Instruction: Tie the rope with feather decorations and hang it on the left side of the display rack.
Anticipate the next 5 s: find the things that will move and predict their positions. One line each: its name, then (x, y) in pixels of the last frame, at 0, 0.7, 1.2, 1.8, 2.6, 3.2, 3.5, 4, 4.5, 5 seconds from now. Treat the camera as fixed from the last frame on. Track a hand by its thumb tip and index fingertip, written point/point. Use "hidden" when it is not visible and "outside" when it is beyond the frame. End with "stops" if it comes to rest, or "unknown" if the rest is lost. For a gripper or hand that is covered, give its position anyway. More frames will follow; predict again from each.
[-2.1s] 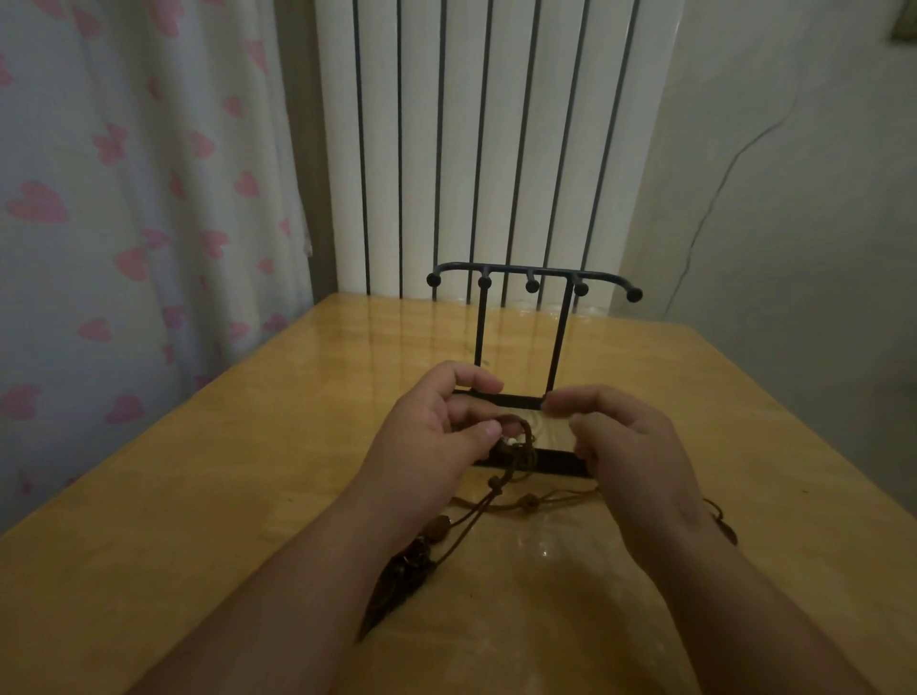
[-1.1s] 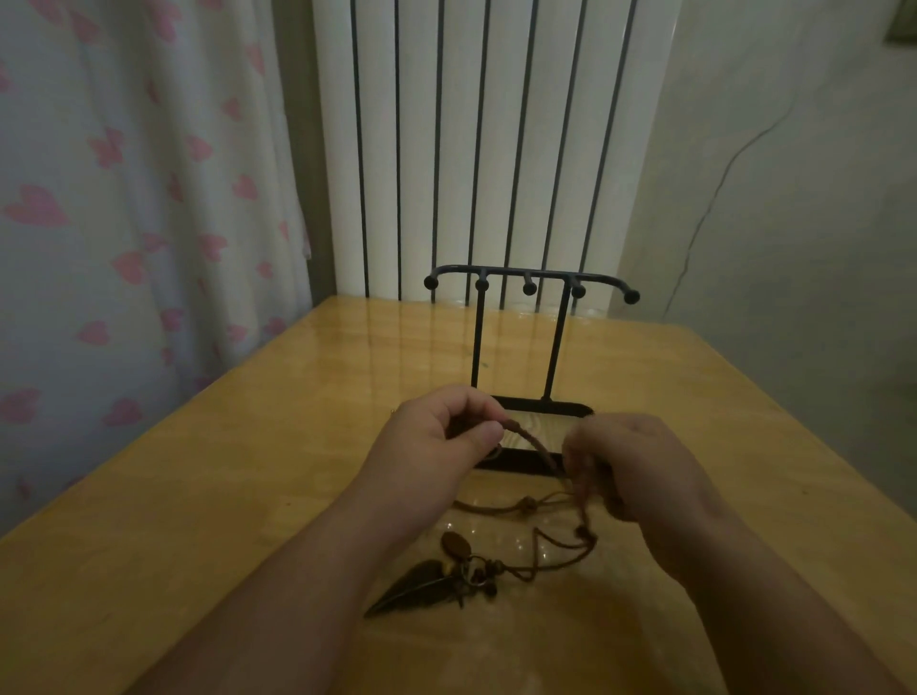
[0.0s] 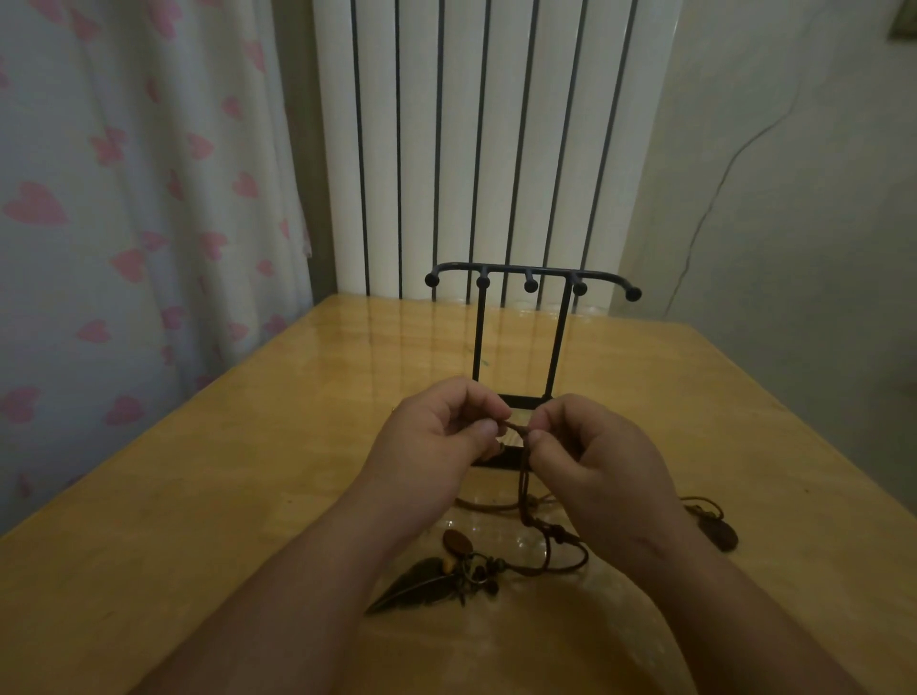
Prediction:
left hand: (492, 422)/(514, 414) (510, 428)/(521, 423) (507, 432)/(514, 404) (516, 433)/(525, 432) (501, 429)/(507, 437) (507, 440)/(507, 449) (509, 445)/(511, 454) (513, 442)/(515, 450) (507, 445)/(514, 460) (513, 447)/(524, 465)
right hand: (533, 434)/(523, 443) (524, 428)/(515, 427) (524, 442)/(526, 439) (517, 445)/(523, 442) (504, 449)/(503, 444) (506, 455)/(508, 455) (504, 454)/(516, 463) (509, 456)/(516, 459) (502, 454)/(513, 458) (506, 451)/(520, 459)

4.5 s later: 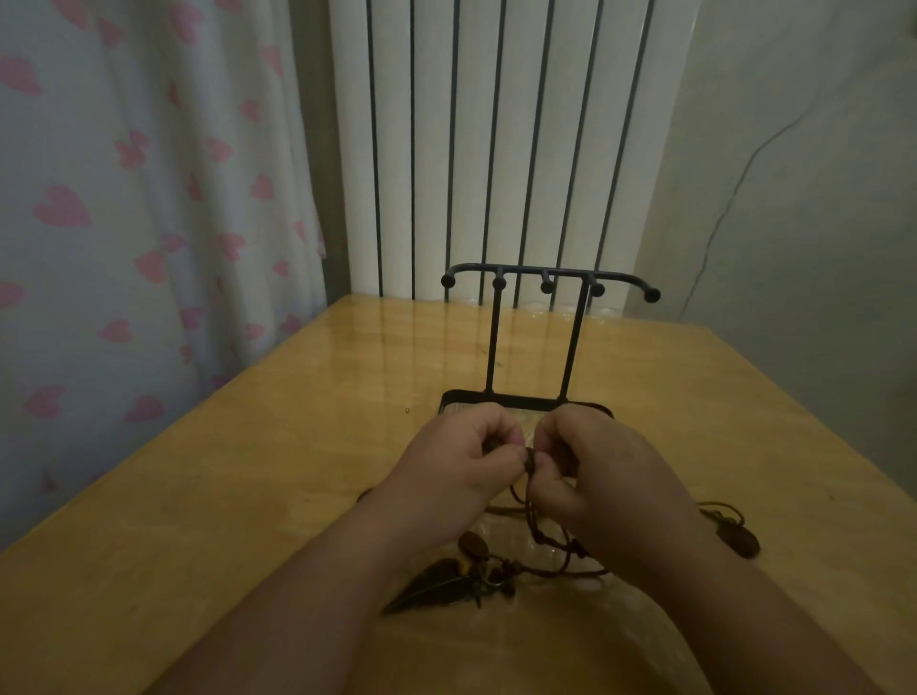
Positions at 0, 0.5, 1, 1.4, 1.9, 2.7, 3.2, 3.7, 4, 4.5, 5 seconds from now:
left hand: (524, 447)/(532, 462) (530, 449)/(542, 468) (535, 425)/(550, 444) (519, 428)/(527, 444) (526, 434)/(534, 445) (525, 438)/(532, 449) (525, 439)/(530, 449) (519, 441)/(525, 457) (523, 433)/(540, 449) (516, 433)/(524, 449) (516, 429)/(524, 444)
right hand: (518, 456)/(530, 460) (523, 453)/(538, 462) (539, 440)/(544, 444) (531, 448)/(531, 448) (527, 450)/(530, 454) (523, 454)/(527, 452) (527, 447)/(526, 452) (523, 445)/(524, 452) (537, 432)/(533, 441) (530, 442)/(525, 446) (530, 436)/(520, 435)

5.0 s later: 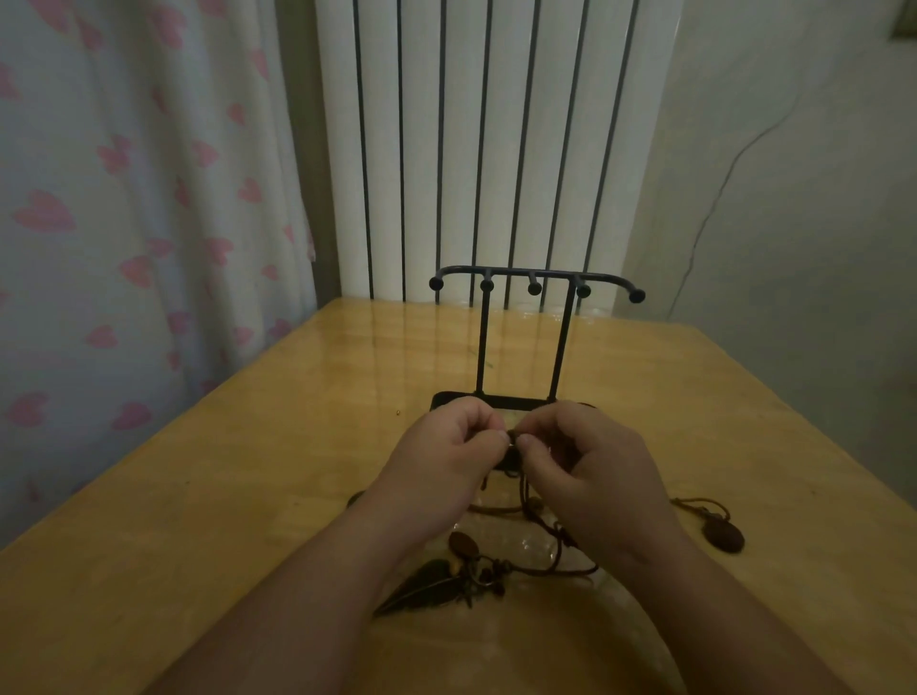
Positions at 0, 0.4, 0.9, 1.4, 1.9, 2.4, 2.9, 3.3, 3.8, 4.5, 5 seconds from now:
brown cord necklace with feather pendant: (556, 555) (556, 553) (555, 553) (554, 550) (553, 551) (552, 548) (549, 546) (549, 545) (545, 544) (542, 544) (536, 544)
left hand: (504, 430)/(511, 445) (507, 421)/(518, 439) (505, 420)/(515, 443) (499, 415)/(509, 440) (498, 419)/(508, 442) (482, 413)/(494, 440) (456, 416)/(461, 395) (464, 418)/(485, 409) (478, 401)/(489, 404) (489, 432)/(498, 450) (496, 412)/(516, 432)
right hand: (517, 437)/(508, 435) (513, 433)/(505, 439) (516, 431)/(509, 433) (523, 424)/(514, 417) (522, 424)/(526, 385) (544, 429)/(520, 422) (543, 431)/(527, 433) (522, 429)/(515, 451) (553, 422)/(529, 418) (569, 402)/(555, 387) (591, 403)/(580, 389)

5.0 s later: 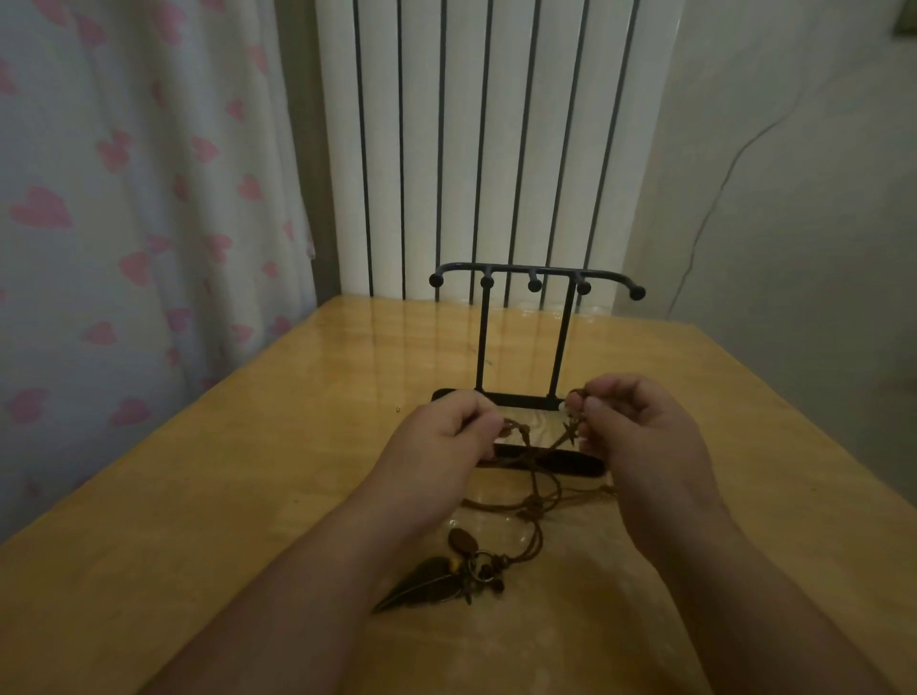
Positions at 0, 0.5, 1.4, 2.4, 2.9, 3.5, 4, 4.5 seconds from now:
left hand: (497, 408)/(517, 429) (491, 401)/(514, 415) (473, 391)/(493, 377) (484, 400)/(488, 367) (526, 429)/(525, 431) (515, 441)/(515, 443) (518, 445)/(519, 456) (514, 443)/(516, 456)
right hand: (592, 400)/(581, 386) (577, 407)/(555, 384) (554, 427)/(536, 429) (533, 433)/(517, 443) (536, 418)/(520, 429) (527, 430)/(514, 454) (521, 442)/(510, 464) (519, 452)/(511, 458)

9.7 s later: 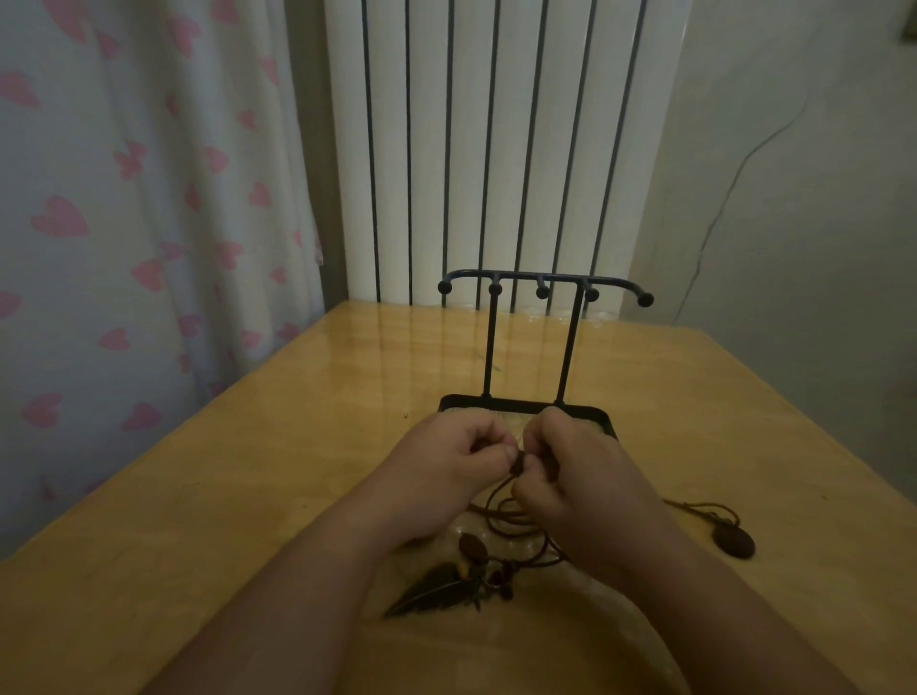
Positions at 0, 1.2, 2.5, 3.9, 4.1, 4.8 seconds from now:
left hand: (517, 443)/(524, 461) (498, 429)/(504, 448) (515, 445)/(520, 458) (511, 434)/(512, 452) (512, 437)/(517, 456) (518, 433)/(520, 455)
right hand: (508, 460)/(514, 462) (541, 435)/(543, 437) (512, 456)/(513, 457) (527, 450)/(523, 448) (522, 452)/(518, 457) (520, 448)/(518, 455)

